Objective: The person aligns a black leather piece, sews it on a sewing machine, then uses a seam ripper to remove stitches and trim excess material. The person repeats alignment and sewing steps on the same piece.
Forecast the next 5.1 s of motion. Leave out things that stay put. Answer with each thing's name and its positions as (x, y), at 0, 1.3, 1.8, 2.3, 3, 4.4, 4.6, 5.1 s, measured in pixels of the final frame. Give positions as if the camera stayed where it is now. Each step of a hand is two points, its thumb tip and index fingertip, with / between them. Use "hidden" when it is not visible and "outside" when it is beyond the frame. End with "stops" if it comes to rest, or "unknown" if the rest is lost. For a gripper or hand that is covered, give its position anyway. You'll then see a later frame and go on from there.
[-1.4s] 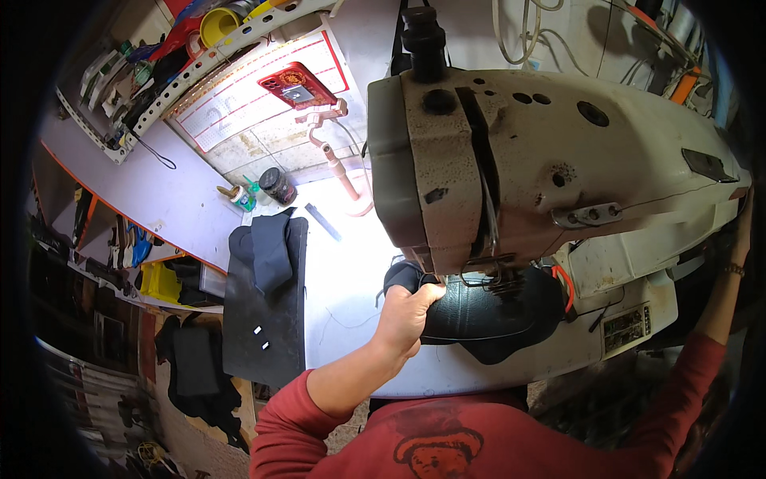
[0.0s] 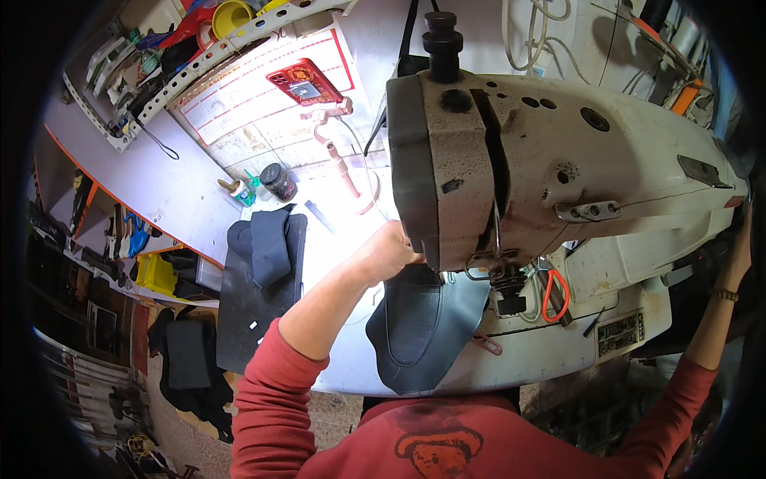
black leather shoe upper: (421, 326) (420, 324) (410, 329) (411, 330) (402, 340) (413, 329) stops
pink thread snips: (486, 344) (486, 344) (486, 344) (486, 344) (486, 344) (425, 337) (424, 336) (486, 328)
left hand: (422, 256)/(439, 244) (421, 254)/(436, 230) (411, 252)/(410, 253) (409, 264)/(390, 264) (383, 326)/(357, 303) (397, 310)/(398, 312) (404, 312)/(405, 316) (430, 347)/(428, 347)

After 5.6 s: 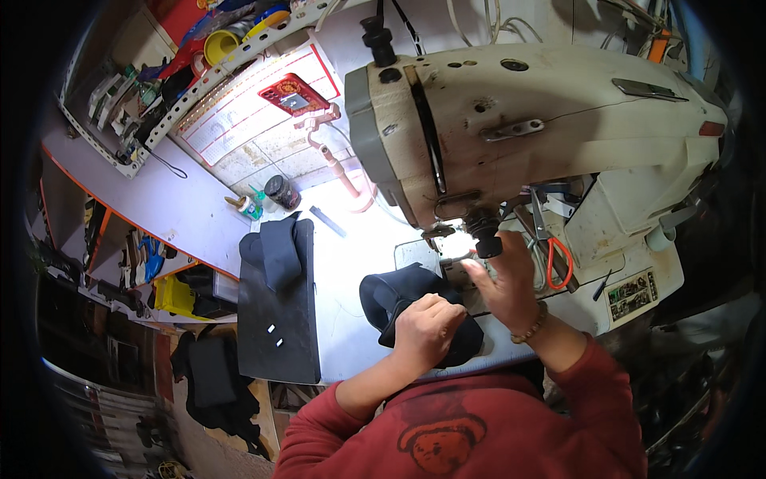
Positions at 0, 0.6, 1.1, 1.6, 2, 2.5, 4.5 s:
pink thread snips: hidden hidden (527, 304) (514, 310) (473, 319) (508, 310) (526, 305)
left hand: (459, 317)/(459, 316) (456, 311)/(457, 300) (454, 307)/(453, 297) (463, 332)/(462, 329) (464, 335)/(463, 330) (467, 340)/(468, 323) (460, 290)/(456, 285)
right hand: (470, 266)/(478, 257) (442, 249)/(453, 250) (462, 323)/(462, 318) (522, 311)/(519, 301) (477, 318)/(473, 334) (497, 316)/(508, 310) (733, 155)/(730, 145)

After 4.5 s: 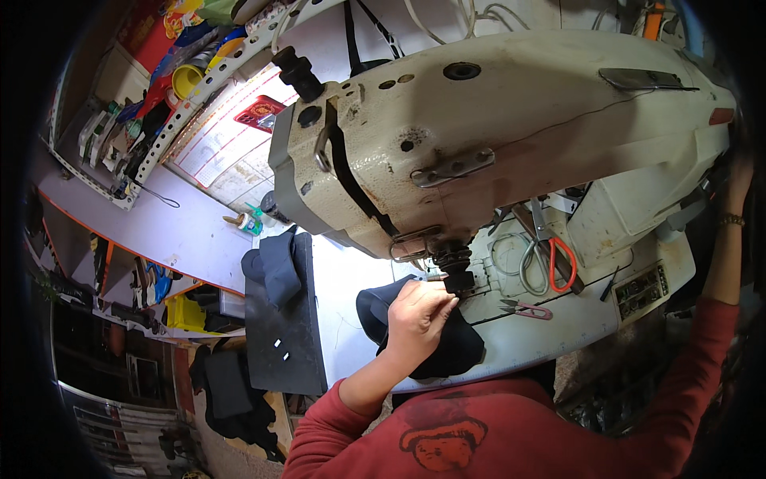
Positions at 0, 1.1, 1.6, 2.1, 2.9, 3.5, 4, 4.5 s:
left hand: (454, 303)/(448, 298) (429, 301)/(425, 296) (426, 291)/(424, 292) (436, 311)/(434, 304) (419, 293)/(420, 277) stops
right hand: (739, 135)/(735, 124) (621, 297)/(625, 296) (544, 274)/(545, 269) (449, 257)/(458, 247) (456, 264)/(462, 259) (466, 255)/(467, 248) (445, 259)/(452, 248) (449, 257)/(451, 248)

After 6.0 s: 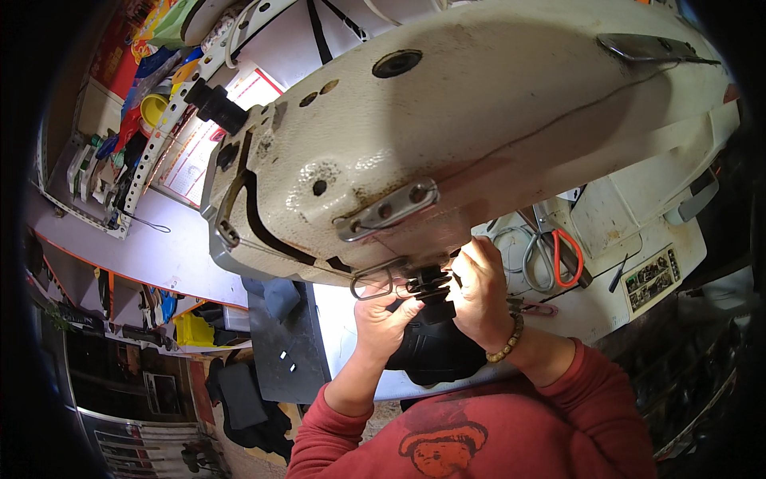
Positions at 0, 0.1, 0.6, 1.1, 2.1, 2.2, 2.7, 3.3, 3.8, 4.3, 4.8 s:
right hand: (440, 268)/(445, 264) (440, 268)/(445, 264) (441, 271)/(443, 267) (435, 273)/(444, 267) (576, 255)/(574, 237) (576, 255)/(574, 237) unknown

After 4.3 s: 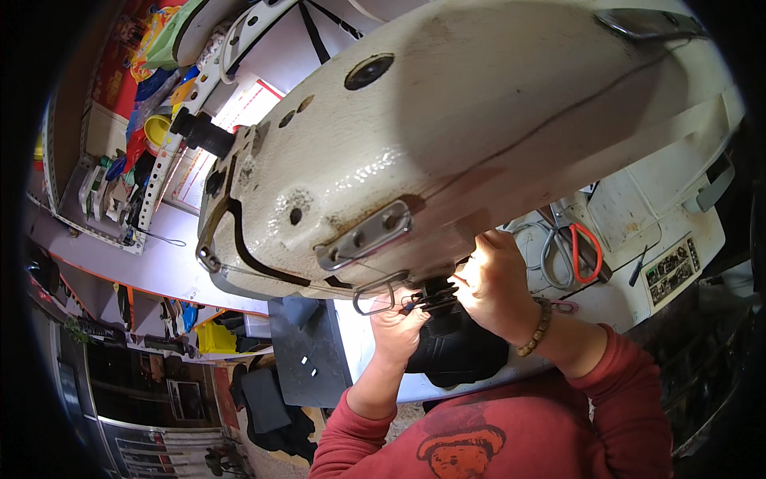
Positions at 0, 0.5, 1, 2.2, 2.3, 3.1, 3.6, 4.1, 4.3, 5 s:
right hand: (452, 271)/(453, 262) (450, 273)/(451, 265) (451, 277)/(445, 263) (444, 273)/(438, 254) (444, 273)/(439, 254) (463, 277)/(462, 272) (455, 274)/(458, 265) (455, 275)/(458, 267) (452, 276)/(455, 267) (449, 276)/(447, 262)

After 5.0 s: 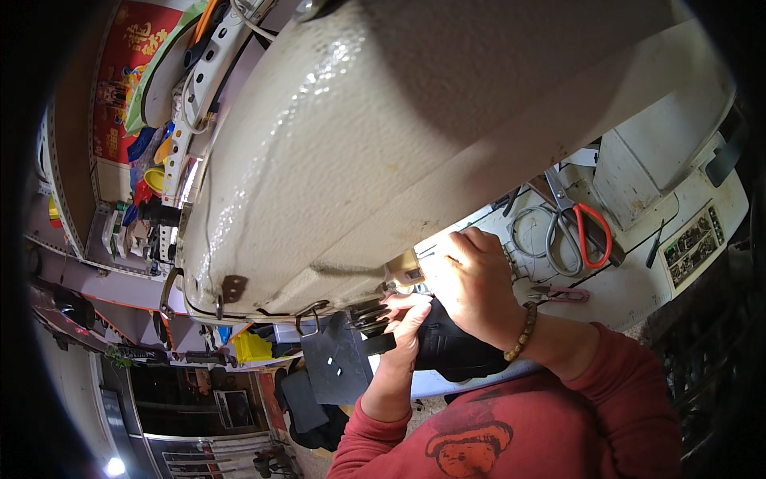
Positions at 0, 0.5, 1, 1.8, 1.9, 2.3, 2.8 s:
small green needle threader: (427, 251) hidden hidden hidden (473, 261) (442, 342) hidden
left hand: (427, 303)/(424, 298) (421, 299)/(414, 296) (441, 304)/(433, 299) (444, 320)/(440, 318) (437, 315)/(432, 314) (441, 314)/(431, 314) (460, 338)/(456, 341)
right hand: (434, 278)/(431, 264) (434, 279)/(427, 263) (431, 276)/(427, 259) (452, 262)/(452, 258) (457, 264)/(462, 261) (450, 341)/(463, 331) (589, 251)/(590, 251)

